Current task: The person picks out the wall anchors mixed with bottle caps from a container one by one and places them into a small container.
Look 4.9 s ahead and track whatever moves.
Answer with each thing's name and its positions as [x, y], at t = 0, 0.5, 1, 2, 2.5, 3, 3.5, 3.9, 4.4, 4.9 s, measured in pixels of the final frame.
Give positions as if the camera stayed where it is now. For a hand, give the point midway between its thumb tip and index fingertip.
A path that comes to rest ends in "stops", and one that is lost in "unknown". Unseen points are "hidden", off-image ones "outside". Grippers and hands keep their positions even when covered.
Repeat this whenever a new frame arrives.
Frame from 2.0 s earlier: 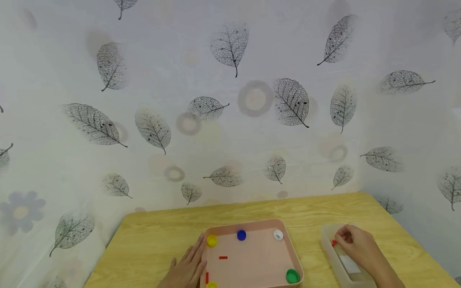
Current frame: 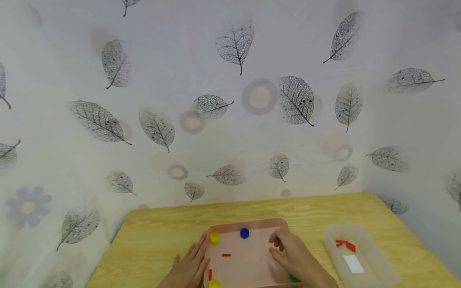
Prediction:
red wall anchor: [226, 255] [226, 255] [226, 255] [226, 255] [226, 255] [230, 254] [239, 253] [249, 251] [264, 248] [280, 239]
left hand: [212, 262] [211, 249] unknown
right hand: [270, 248] [251, 251] [235, 253] unknown

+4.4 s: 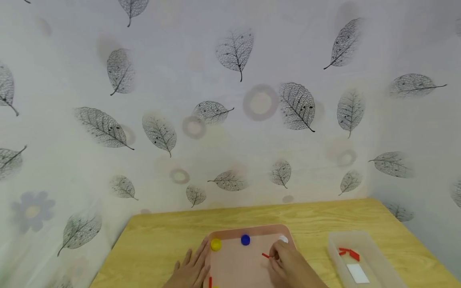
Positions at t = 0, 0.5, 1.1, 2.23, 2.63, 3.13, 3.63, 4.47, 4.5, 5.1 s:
red wall anchor: [266, 256] [282, 246] [310, 235] [340, 235] [345, 260] stops
left hand: [213, 266] [211, 257] [210, 254] [212, 267] [212, 264] unknown
right hand: [271, 259] [287, 249] [314, 241] [344, 241] [345, 242] [332, 240] [310, 242] [270, 256] [267, 257] [233, 267]

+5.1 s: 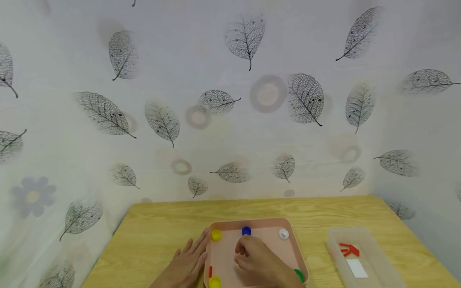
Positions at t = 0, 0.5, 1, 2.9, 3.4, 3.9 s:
red wall anchor: [210, 271] [210, 271] [210, 271] [229, 263] [242, 258] [266, 251]
right hand: [235, 258] [219, 267] [211, 270] [231, 266] [246, 261] [272, 255]

